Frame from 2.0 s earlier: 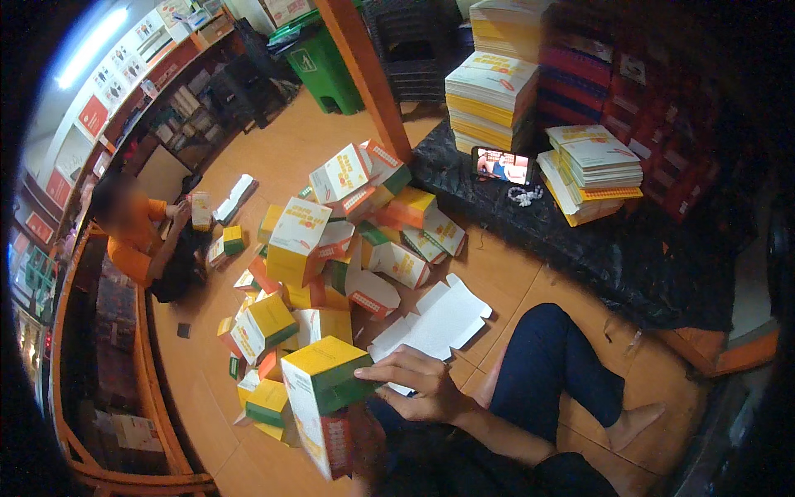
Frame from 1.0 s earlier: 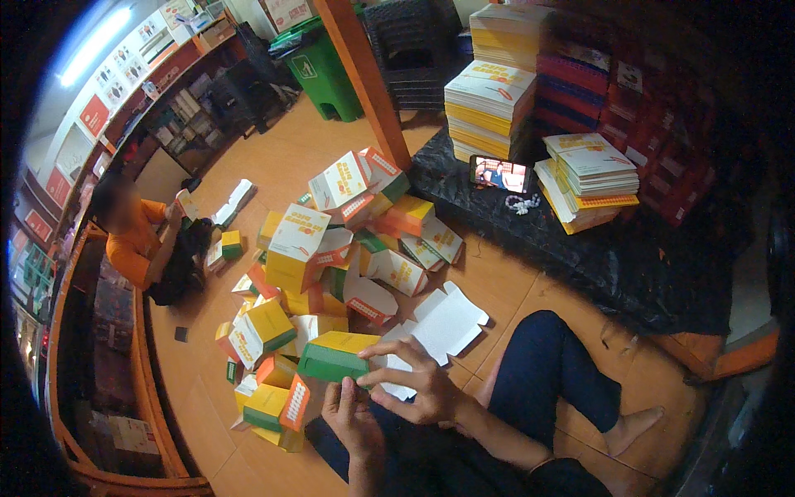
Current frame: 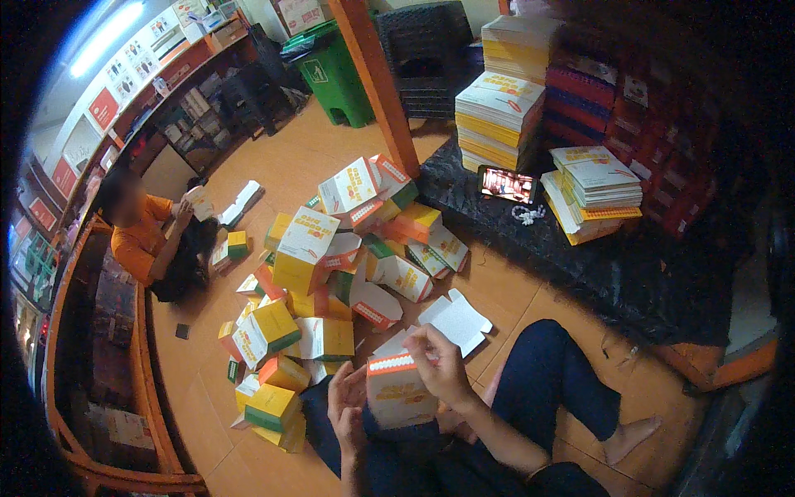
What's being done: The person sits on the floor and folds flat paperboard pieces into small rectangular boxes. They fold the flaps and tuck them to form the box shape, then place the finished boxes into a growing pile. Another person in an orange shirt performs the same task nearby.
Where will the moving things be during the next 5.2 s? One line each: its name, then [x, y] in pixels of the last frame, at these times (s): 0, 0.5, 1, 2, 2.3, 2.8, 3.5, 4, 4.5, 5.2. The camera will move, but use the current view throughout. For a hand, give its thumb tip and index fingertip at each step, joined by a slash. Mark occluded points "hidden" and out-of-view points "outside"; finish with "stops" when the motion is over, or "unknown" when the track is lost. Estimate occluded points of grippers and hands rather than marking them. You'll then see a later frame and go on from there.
yellow, green and orange paperboard box: [401, 390] [385, 387] [395, 405] [383, 406] [376, 378] [250, 361] [239, 372] stops
yellow, green and orange paperboard box: [447, 326] [447, 326] [447, 326] [447, 326] [447, 326] [447, 326] [417, 353] [424, 360] [391, 384] [393, 407]
left hand: [358, 403]/[346, 365] [351, 381]/[347, 366] [353, 382]/[356, 374] [372, 390]/[376, 384] [376, 388]/[346, 362] [272, 385]/[252, 382] [395, 372]/[386, 360] [400, 369]/[405, 366] [364, 383]/[368, 380] [353, 382]/[344, 376]
right hand: [407, 340]/[409, 345] [386, 361]/[389, 344] [390, 371]/[385, 363] [415, 391]/[389, 370] [399, 356]/[389, 337] [387, 390]/[398, 366] [402, 384]/[407, 366] [418, 355]/[421, 348] [381, 371]/[377, 354] [382, 371]/[369, 357]

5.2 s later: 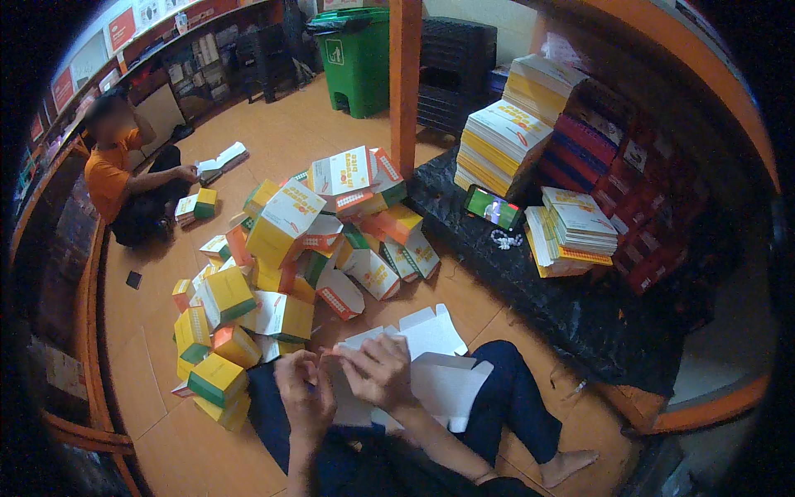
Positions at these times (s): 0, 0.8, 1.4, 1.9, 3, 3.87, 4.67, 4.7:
yellow, green and orange paperboard box: [404, 388] [391, 313] [375, 341] [345, 356] [321, 359] [336, 346] [303, 353] [297, 357]
left hand: [316, 366]/[309, 357] [311, 371]/[310, 368] [324, 366]/[313, 364] [333, 371]/[316, 346] [293, 369]/[283, 355] [306, 367]/[303, 352] [269, 364]/[261, 352] [265, 365]/[257, 353]
right hand: [347, 359]/[338, 343] [325, 372]/[331, 359] [333, 361]/[336, 352] [325, 365]/[326, 332] [324, 377]/[312, 356] [321, 370]/[323, 363] [317, 375]/[311, 351] [320, 370]/[315, 351]

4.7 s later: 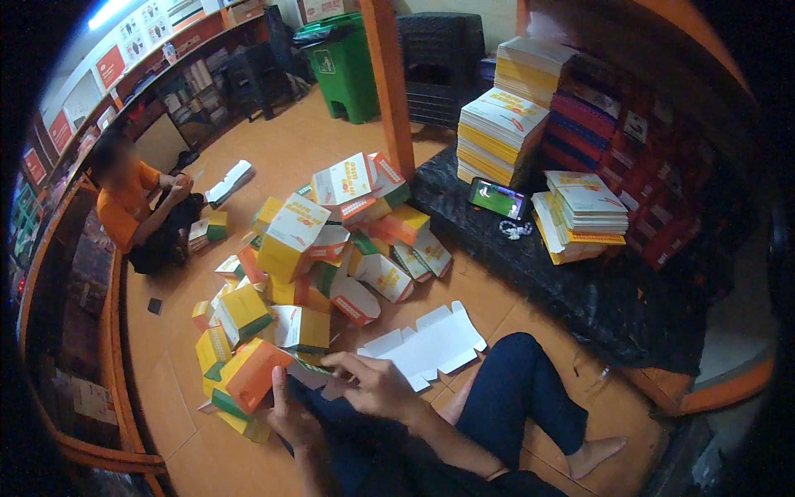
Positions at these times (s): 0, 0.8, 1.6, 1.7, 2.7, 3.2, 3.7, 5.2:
yellow, green and orange paperboard box: [263, 373] [264, 386] [289, 394] [289, 395] [309, 358] [325, 399] [316, 380] [277, 395]
left hand: [283, 376]/[275, 366] [343, 383]/[335, 379] [324, 384]/[328, 376] [325, 385]/[325, 376] [295, 371]/[292, 352] [302, 386]/[298, 387] [317, 385]/[316, 383] [305, 388]/[283, 383]
right hand: [334, 378]/[326, 360] [350, 372]/[335, 351] [347, 382]/[336, 372] [345, 385]/[336, 374] [340, 382]/[326, 361] [343, 389]/[341, 376] [337, 387]/[334, 376] [348, 387]/[350, 380]

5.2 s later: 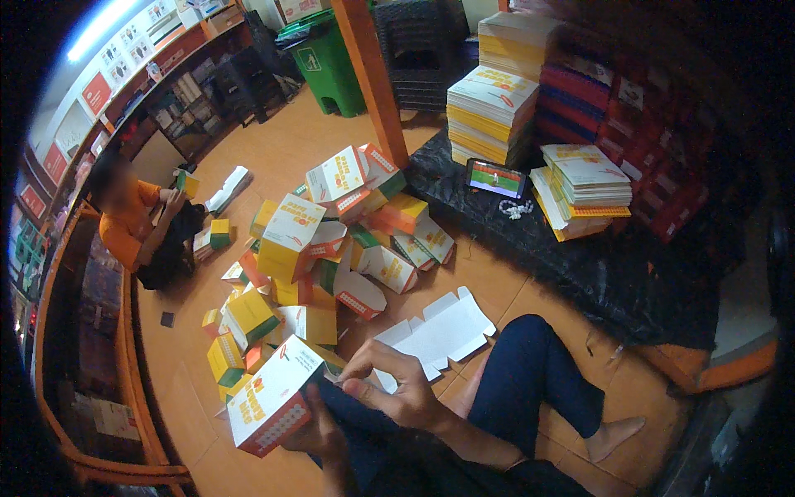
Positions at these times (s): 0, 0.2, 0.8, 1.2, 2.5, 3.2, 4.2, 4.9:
yellow, green and orange paperboard box: [281, 398] [269, 405] [286, 415] [269, 394] [306, 403] [296, 351] [335, 363] [320, 383]
left hand: [310, 388]/[288, 385] [319, 396]/[313, 390] [320, 401]/[312, 392] [322, 396]/[308, 386] [337, 392]/[326, 380] [321, 377]/[312, 363] [332, 366]/[316, 348] [295, 373]/[276, 364]
right hand: [348, 385]/[350, 378] [338, 397]/[338, 385] [344, 393]/[345, 384] [337, 388]/[315, 350] [356, 370]/[344, 352] [347, 386]/[334, 366] [353, 350]/[353, 338] [355, 366]/[354, 353]

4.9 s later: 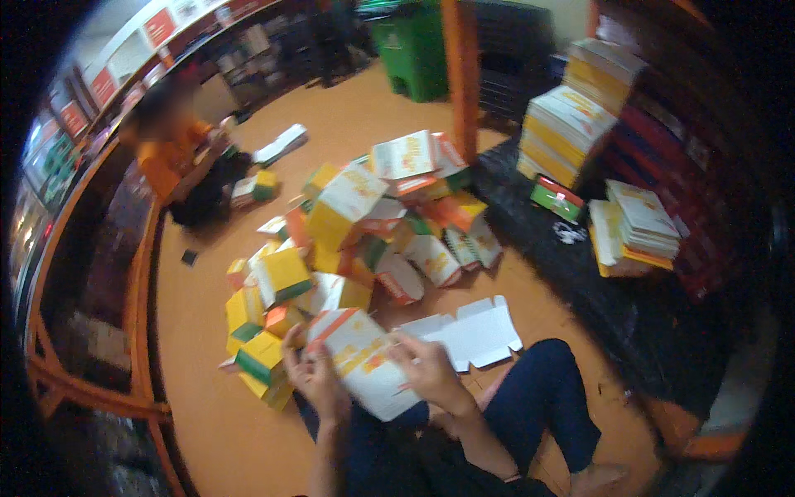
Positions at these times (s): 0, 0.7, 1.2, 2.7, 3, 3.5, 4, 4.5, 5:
yellow, green and orange paperboard box: [364, 363] [371, 374] [253, 298] [238, 320] stops
yellow, green and orange paperboard box: [462, 335] [462, 335] [462, 335] [442, 384] [449, 375] [329, 338] [344, 349] [333, 337] [342, 342]
left hand: [322, 344]/[305, 329] [365, 371]/[340, 326] [281, 318]/[243, 316] [353, 362]/[351, 353] [358, 355]/[348, 350] [346, 360]/[341, 345] [364, 369]/[359, 357] [347, 353]/[345, 343] [386, 367]/[370, 353]
right hand: [388, 350]/[389, 336] [397, 369]/[397, 335] [387, 362]/[401, 340] [382, 359]/[378, 344] [399, 344]/[394, 327] [368, 371]/[363, 356] [379, 362]/[383, 355] [365, 372]/[356, 340] [385, 352]/[393, 319]

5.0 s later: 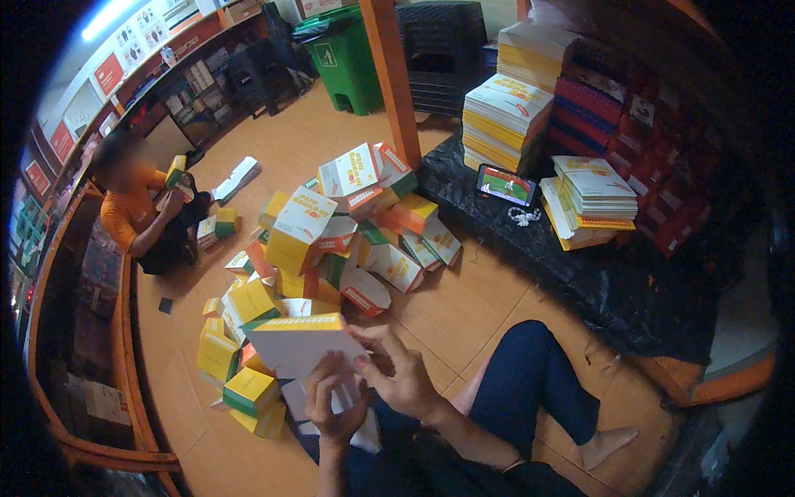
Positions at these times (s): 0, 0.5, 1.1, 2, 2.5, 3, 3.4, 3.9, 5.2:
yellow, green and orange paperboard box: [313, 360] [301, 349] [296, 361] [315, 349] [318, 350] [322, 347] [322, 354] [291, 364] [301, 375]
left hand: [362, 378]/[342, 366] [335, 371]/[329, 365] [340, 373]/[332, 367] [348, 371]/[344, 358] [345, 369]/[344, 359] [345, 364]/[343, 354] [347, 370]/[342, 358] [302, 362]/[300, 350] [340, 377]/[342, 368]
right hand: [356, 363]/[356, 330] [352, 358]/[356, 353] [356, 359]/[362, 351] [360, 366]/[361, 358] [362, 361]/[366, 359] [363, 361]/[366, 355] [362, 362]/[365, 358] [342, 390]/[331, 346] [353, 371]/[343, 360]

